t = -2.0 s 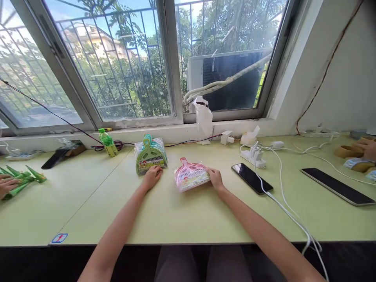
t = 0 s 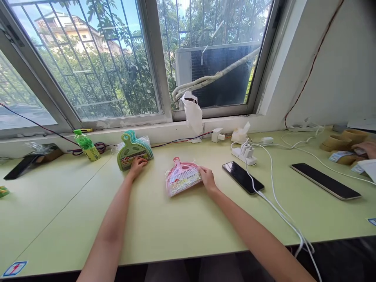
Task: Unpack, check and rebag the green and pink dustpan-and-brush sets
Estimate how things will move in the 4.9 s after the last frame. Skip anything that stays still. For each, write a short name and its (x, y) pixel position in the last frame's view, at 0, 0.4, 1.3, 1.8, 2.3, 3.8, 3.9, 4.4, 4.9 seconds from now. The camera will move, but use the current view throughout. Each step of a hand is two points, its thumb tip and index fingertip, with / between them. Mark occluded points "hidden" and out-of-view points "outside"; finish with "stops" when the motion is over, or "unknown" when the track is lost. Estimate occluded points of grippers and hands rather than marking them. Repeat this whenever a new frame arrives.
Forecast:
pink dustpan: (182, 176) (183, 177) (182, 175) (178, 179) (176, 169) (180, 180) (181, 179) (198, 169) (183, 173)
pink hand brush with white bristles: (182, 177) (183, 177) (182, 175) (178, 179) (176, 169) (179, 178) (180, 177) (197, 168) (183, 172)
colorful paper label: (184, 185) (185, 184) (186, 184) (182, 188) (182, 176) (187, 181) (188, 180) (204, 162) (192, 169)
clear plastic bag: (183, 179) (183, 179) (183, 177) (179, 181) (178, 171) (173, 174) (171, 173) (134, 161) (130, 173)
bagged green dustpan-and-brush set: (132, 154) (132, 154) (135, 180) stops
left hand: (146, 162)/(147, 163) (147, 167)/(150, 164) (171, 168)/(167, 164) (171, 174)/(171, 168) (164, 168)/(163, 164) (164, 166)/(166, 167) (162, 165)/(164, 168) (122, 165)/(125, 163) (178, 175)/(183, 178)
right hand: (197, 168)/(194, 171) (199, 168)/(195, 171) (200, 165)/(196, 162) (194, 172)/(188, 166) (194, 171)/(193, 173) (192, 172)/(196, 175) (194, 171)/(199, 174) (208, 159)/(215, 164) (199, 164)/(203, 169)

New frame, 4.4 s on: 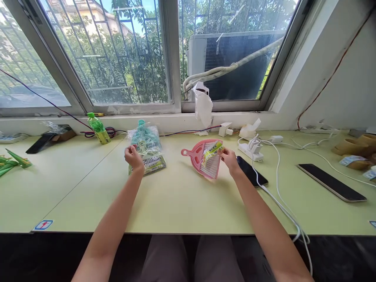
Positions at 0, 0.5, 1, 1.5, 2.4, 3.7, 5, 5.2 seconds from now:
pink dustpan: (204, 158) (191, 160) (185, 163) (193, 172) (192, 171) (187, 180) (205, 179) (204, 179)
pink hand brush with white bristles: (204, 157) (190, 159) (184, 163) (191, 173) (220, 157) (217, 172) (204, 179) (204, 179)
colorful paper label: (212, 151) (201, 156) (227, 147) (232, 153) stops
clear plastic bag: (144, 146) (140, 156) stops
left hand: (133, 148)/(135, 146) (185, 161)/(189, 165) (175, 155)/(181, 155) (187, 162)/(190, 168) (179, 159)/(184, 163) (173, 159)/(172, 166) (184, 172)/(189, 166) (184, 171)/(189, 168)
right hand: (216, 149)/(221, 155) (207, 152)/(210, 159) (229, 153)/(229, 152) (191, 165)/(192, 163) (217, 147)/(215, 153) (220, 159)/(222, 162) (197, 172)/(199, 172) (196, 172)/(198, 172)

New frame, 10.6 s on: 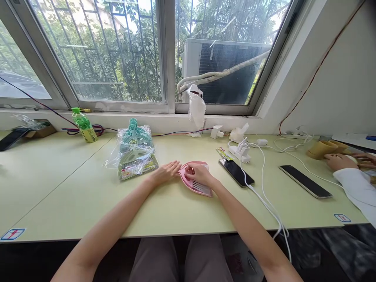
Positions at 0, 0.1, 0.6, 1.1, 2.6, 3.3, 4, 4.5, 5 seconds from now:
pink dustpan: (194, 178) (194, 178) (196, 177) (196, 177) (187, 171) (185, 166) (187, 167) (185, 166) (184, 162)
pink hand brush with white bristles: (194, 179) (194, 178) (196, 177) (196, 178) (186, 171) (184, 165) (185, 165) (184, 164) (183, 160)
colorful paper label: (224, 154) (224, 154) (224, 154) (224, 154) (219, 152) (207, 153) (191, 169) (190, 170) (190, 164)
left hand: (176, 172)/(181, 166) (176, 172)/(181, 166) (175, 171)/(181, 166) (175, 171)/(180, 166) (180, 169)/(181, 164) (179, 165)/(177, 160) (182, 168)/(184, 161) (186, 174)/(187, 158) (185, 173)/(183, 156)
right hand: (187, 174)/(187, 173) (187, 174)/(187, 172) (187, 174)/(188, 173) (187, 174)/(188, 173) (220, 160)/(220, 160) (211, 151)/(210, 151) (201, 160)/(197, 162) (197, 162)/(191, 159) (202, 155)/(202, 145)

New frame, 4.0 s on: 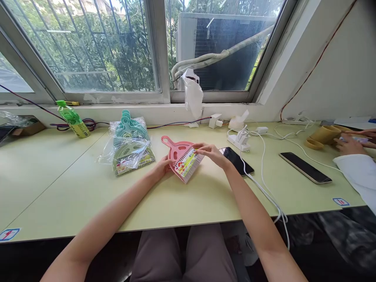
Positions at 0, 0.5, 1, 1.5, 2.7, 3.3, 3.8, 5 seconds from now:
pink dustpan: (184, 159) (182, 158) (180, 154) (179, 154) (187, 148) (188, 151) (184, 157) (182, 150)
pink hand brush with white bristles: (182, 157) (181, 156) (179, 152) (178, 152) (186, 148) (187, 150) (183, 156) (181, 149)
colorful paper label: (187, 161) (186, 162) (186, 156) (185, 155) (193, 150) (195, 152) (190, 157) (189, 152)
clear plastic bag: (125, 150) (125, 150) (125, 150) (125, 150) (121, 146) (140, 141) (142, 146) (170, 127)
left hand: (178, 161)/(181, 153) (182, 167)/(183, 150) (181, 165)/(179, 148) (180, 164)/(176, 147) (151, 149)/(150, 139) (152, 153)/(161, 149) (160, 157)/(157, 156) (158, 146)/(131, 134)
right hand: (198, 151)/(194, 153) (194, 153)/(188, 151) (199, 146)/(200, 135) (187, 152)/(187, 147) (195, 149)/(197, 146) (197, 150)/(198, 149) (193, 154)/(193, 152) (192, 149)/(192, 148)

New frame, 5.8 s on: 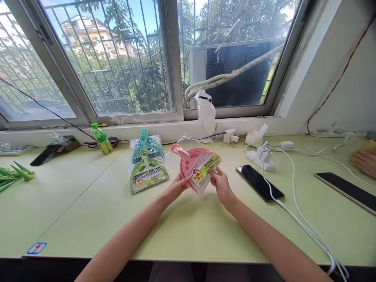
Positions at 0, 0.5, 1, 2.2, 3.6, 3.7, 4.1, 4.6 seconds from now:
colorful paper label: (204, 170) (206, 168) (204, 172) (202, 173) (197, 173) (197, 175) (198, 175) (199, 172)
clear plastic bag: (187, 143) (187, 143) (187, 143) (192, 161) (195, 174) (196, 176) (197, 173) (198, 170)
left hand: (192, 176)/(195, 169) (200, 184)/(203, 176) (196, 178)/(190, 166) (196, 180)/(190, 166) (186, 173)/(189, 169) (187, 176)/(190, 170) (190, 186)/(190, 170) (192, 185)/(188, 165)
right hand: (208, 169)/(209, 168) (209, 169)/(211, 167) (206, 172)/(209, 168) (207, 170)/(207, 171) (213, 168)/(209, 165) (213, 167)/(209, 165) (213, 167)/(208, 164) (212, 166)/(209, 159)

